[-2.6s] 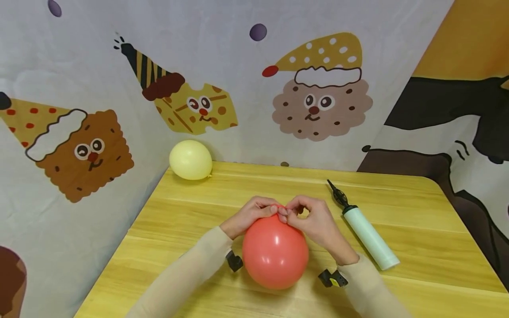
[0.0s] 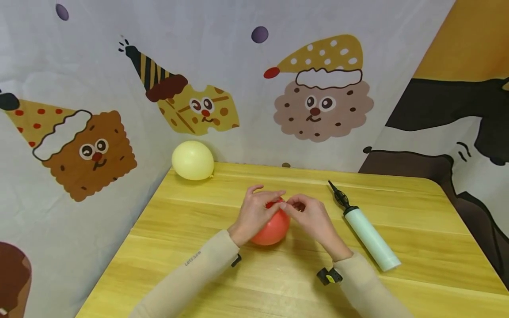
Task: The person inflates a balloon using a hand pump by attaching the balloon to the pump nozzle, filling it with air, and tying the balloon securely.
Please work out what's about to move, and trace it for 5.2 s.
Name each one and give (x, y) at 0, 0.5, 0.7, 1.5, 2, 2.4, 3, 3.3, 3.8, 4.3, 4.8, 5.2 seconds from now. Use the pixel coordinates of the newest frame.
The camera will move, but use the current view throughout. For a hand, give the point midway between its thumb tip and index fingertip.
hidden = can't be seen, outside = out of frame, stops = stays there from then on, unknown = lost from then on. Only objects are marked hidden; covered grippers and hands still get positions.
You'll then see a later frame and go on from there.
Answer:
red balloon: (270, 224) (256, 204) (256, 204) (265, 216) (259, 212) (249, 198) (245, 195) (250, 197) (246, 192) (238, 196) (270, 233) (275, 238)
left hand: (286, 199) (287, 203) (288, 205) (282, 204) (286, 204) (280, 203) (273, 203) (284, 215) (270, 204) (267, 209) (286, 230) (287, 216)
right hand: (284, 207) (286, 207) (286, 209) (291, 207) (282, 203) (291, 213) (295, 212) (289, 214) (312, 217) (304, 205) (300, 189) (287, 189)

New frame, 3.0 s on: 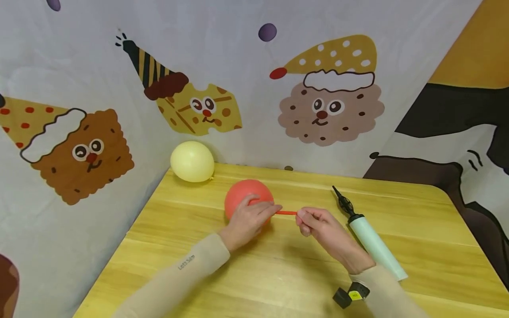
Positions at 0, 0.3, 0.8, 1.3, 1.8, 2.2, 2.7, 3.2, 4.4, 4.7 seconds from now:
red balloon: (248, 201) (253, 203) (249, 198) (240, 202) (273, 243) (279, 248) (266, 252) (256, 203) (272, 245) (273, 250)
left hand: (277, 210) (288, 222) (273, 211) (270, 216) (291, 241) (292, 225) (276, 203) (282, 209) (283, 213) (284, 214)
right hand: (300, 221) (294, 222) (320, 227) (311, 215) (306, 196) (291, 196) (282, 219) (284, 224) (283, 213) (284, 215)

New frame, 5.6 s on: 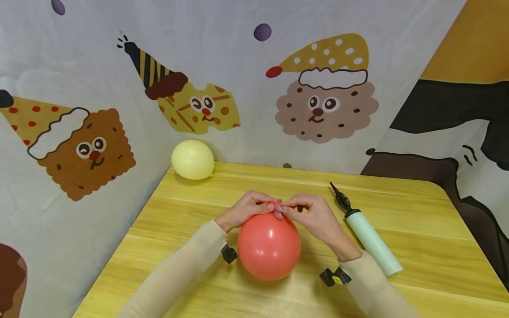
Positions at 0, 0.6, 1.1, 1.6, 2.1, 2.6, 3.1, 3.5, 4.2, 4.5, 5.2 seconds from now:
red balloon: (270, 246) (279, 252) (274, 251) (268, 237) (266, 235) (265, 228) (265, 229) (264, 229) (266, 230) (247, 201) (250, 201)
left hand: (282, 208) (287, 209) (289, 208) (286, 207) (285, 205) (284, 201) (284, 203) (285, 205) (278, 197) (277, 201) (284, 205)
right hand: (280, 211) (289, 210) (292, 214) (282, 204) (285, 205) (282, 203) (277, 203) (280, 204) (285, 202) (287, 205) (281, 214)

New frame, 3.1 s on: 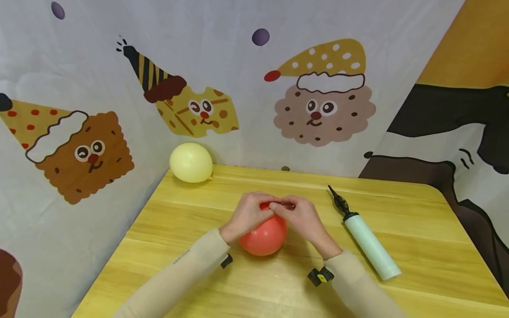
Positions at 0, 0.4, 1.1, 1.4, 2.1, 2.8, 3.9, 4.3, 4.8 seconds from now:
red balloon: (263, 231) (263, 232) (265, 233) (245, 204) (249, 203) (244, 190) (246, 200) (243, 194) (254, 201)
left hand: (282, 206) (283, 208) (277, 200) (275, 204) (282, 208) (272, 197) (274, 205) (266, 204) (279, 222)
right hand: (275, 206) (278, 207) (283, 204) (286, 208) (279, 217) (302, 218) (313, 217) (317, 215) (311, 192)

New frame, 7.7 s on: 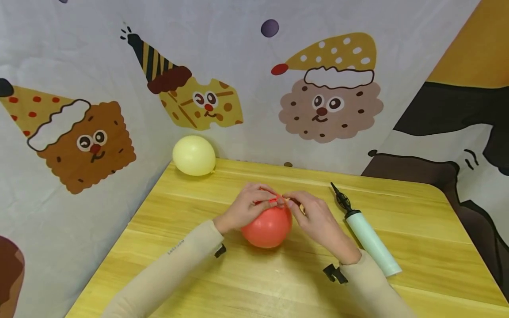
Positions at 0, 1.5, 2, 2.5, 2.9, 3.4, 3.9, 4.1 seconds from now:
red balloon: (266, 224) (273, 247) (276, 251) (278, 238) stops
left hand: (281, 207) (288, 215) (294, 211) (290, 202) stops
right hand: (286, 203) (289, 215) (297, 216) (291, 205) stops

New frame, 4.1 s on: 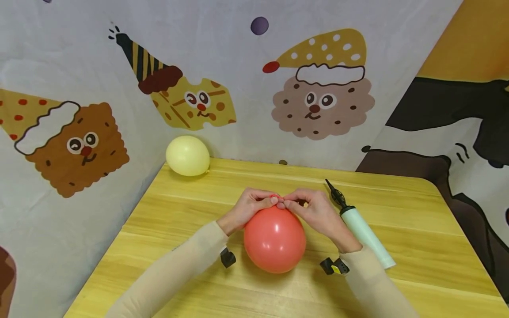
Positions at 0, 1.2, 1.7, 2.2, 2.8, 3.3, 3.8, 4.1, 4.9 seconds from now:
red balloon: (274, 239) (281, 240) (269, 248) (269, 243) (271, 235) (269, 238) (265, 242) (260, 245) (257, 249)
left hand: (283, 200) (290, 198) (284, 207) (282, 202) (281, 196) (277, 197) (275, 197) (275, 203) (279, 210)
right hand: (284, 204) (294, 203) (295, 219) (288, 207) (289, 196) (283, 198) (284, 202) (284, 205) (284, 212)

